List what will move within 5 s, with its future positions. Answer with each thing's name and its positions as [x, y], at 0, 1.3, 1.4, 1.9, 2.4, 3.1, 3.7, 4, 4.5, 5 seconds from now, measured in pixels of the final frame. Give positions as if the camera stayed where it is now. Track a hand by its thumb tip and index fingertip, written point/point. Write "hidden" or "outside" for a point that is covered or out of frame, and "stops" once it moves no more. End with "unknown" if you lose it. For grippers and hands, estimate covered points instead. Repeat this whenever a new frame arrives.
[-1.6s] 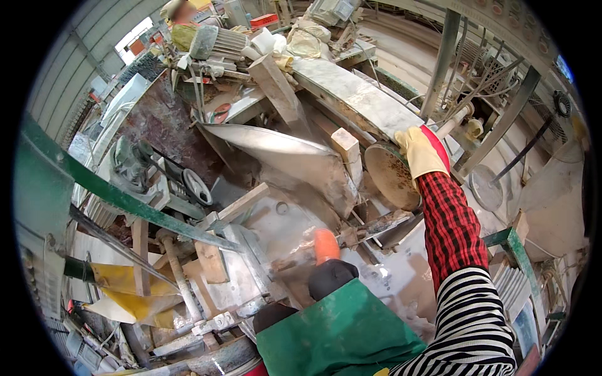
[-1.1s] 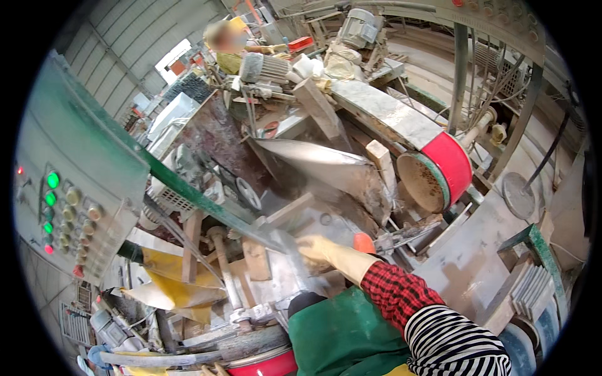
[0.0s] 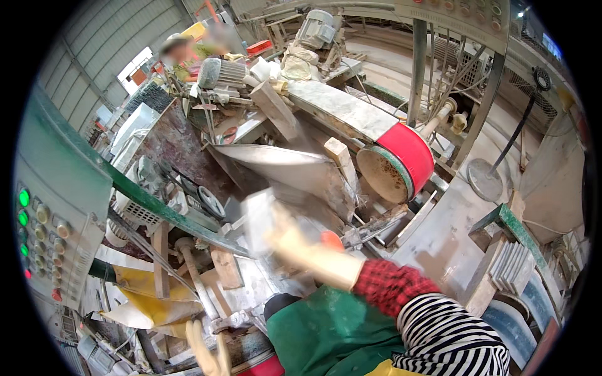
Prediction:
grey marble tile: [260, 222] [380, 133] stops
left hand: [216, 343]/[196, 327] [214, 369]/[206, 369] [214, 369]/[206, 369] outside outside outside [205, 375]/outside [207, 373]/outside [211, 375]/outside [214, 373]/[204, 374]
right hand: [265, 235]/[273, 208] [279, 238]/[275, 231] [278, 260]/[273, 253] [291, 265]/[287, 258] [288, 269]/[282, 263] [289, 271]/[286, 266] stops

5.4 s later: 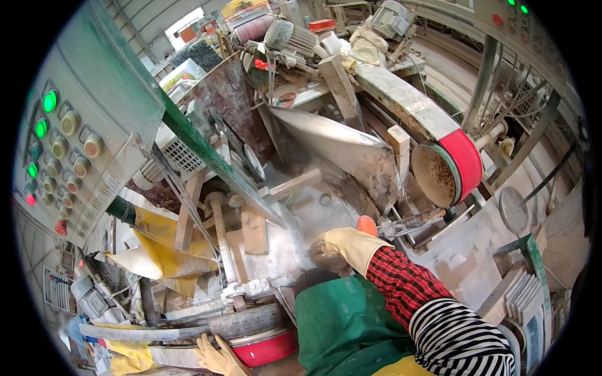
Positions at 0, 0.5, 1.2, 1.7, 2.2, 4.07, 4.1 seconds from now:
grey marble tile: [203, 356] [206, 359] [209, 357] [212, 357] [215, 358] [446, 133] [445, 132]
left hand: [218, 340]/[206, 339] [221, 337]/[208, 335] [227, 337]/[216, 334] [232, 336]/[218, 332] [234, 343]/[220, 339] [210, 352]/[190, 346] [210, 351]/[190, 346]
right hand: [326, 251]/[321, 246] [324, 251]/[318, 246] [326, 250]/[319, 244] [324, 250]/[318, 242] [327, 250]/[317, 241] [437, 144]/[441, 142] [437, 144]/[440, 142]

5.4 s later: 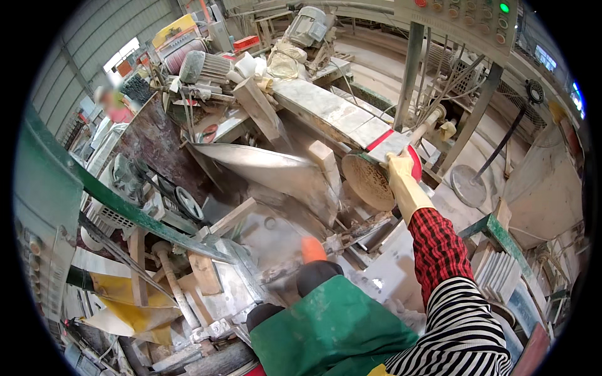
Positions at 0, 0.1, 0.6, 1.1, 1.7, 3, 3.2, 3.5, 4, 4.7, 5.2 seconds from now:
grey marble tile: [390, 148] [389, 146] [383, 143] [367, 143] stops
right hand: [388, 152]/[395, 146] [389, 150]/[396, 146] [383, 159]/[385, 151] [251, 264]/[247, 255] [266, 275]/[261, 268] [267, 275]/[261, 268] [268, 276]/[261, 268] [267, 278]/[260, 269] [267, 279]/[261, 272] [269, 280]/[262, 273] [272, 280]/[263, 273]

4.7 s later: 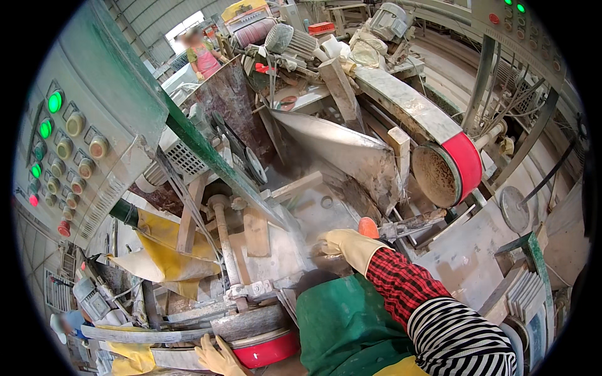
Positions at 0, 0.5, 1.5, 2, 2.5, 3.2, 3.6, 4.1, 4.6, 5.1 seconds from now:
grey marble tile: [204, 357] [207, 357] [213, 358] [217, 358] [221, 357] [216, 360] [209, 359] [243, 262] [431, 138] [448, 134]
left hand: [219, 337]/[208, 337] [222, 337]/[211, 336] [231, 336]/[218, 332] [235, 335]/[219, 330] [241, 333]/[224, 329] [237, 347]/[221, 343] [239, 347]/[225, 344] [270, 285]/[248, 258] [210, 341]/[194, 339] [211, 345]/[194, 341]
right hand: [325, 250]/[318, 242] [327, 250]/[319, 243] [327, 251]/[319, 243] [324, 251]/[318, 243] [325, 251]/[319, 243] [322, 251]/[315, 243] [313, 250]/[308, 240] [248, 270]/[240, 242] [430, 147]/[438, 135] [446, 147]/[448, 148]

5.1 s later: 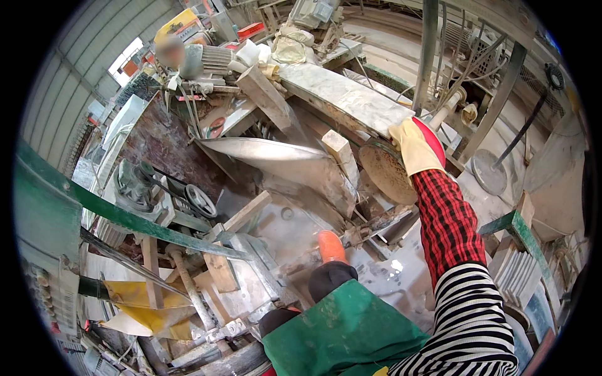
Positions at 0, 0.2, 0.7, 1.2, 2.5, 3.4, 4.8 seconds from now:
grey marble tile: hidden hidden [186, 333] [410, 140] [400, 128] stops
left hand: outside outside [225, 338]/[193, 323] outside outside outside outside
right hand: [399, 135]/[403, 136] [348, 158]/[348, 154] [205, 326]/[191, 304] [409, 148]/[413, 135] [279, 250]/[274, 246] [277, 251]/[269, 237] [292, 248]/[287, 238]

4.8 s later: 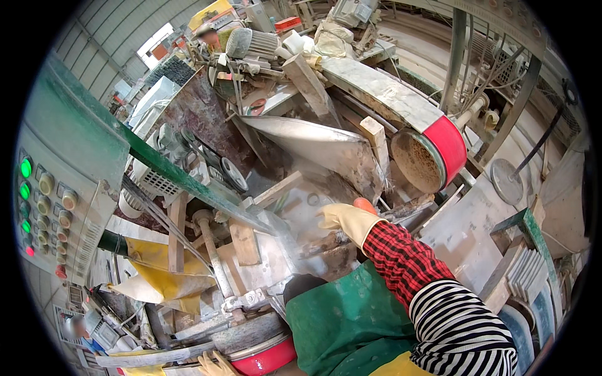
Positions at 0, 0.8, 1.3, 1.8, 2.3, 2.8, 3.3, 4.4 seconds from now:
grey marble tile: hidden hidden [208, 373] [211, 370] [214, 372] [217, 370] stops
left hand: [216, 354]/[206, 355] [220, 352]/[210, 353] [221, 351]/[212, 353] [225, 350]/[215, 349] [230, 346]/[216, 345] [232, 346]/[219, 345] [237, 346]/[222, 343] [245, 357]/[225, 351]

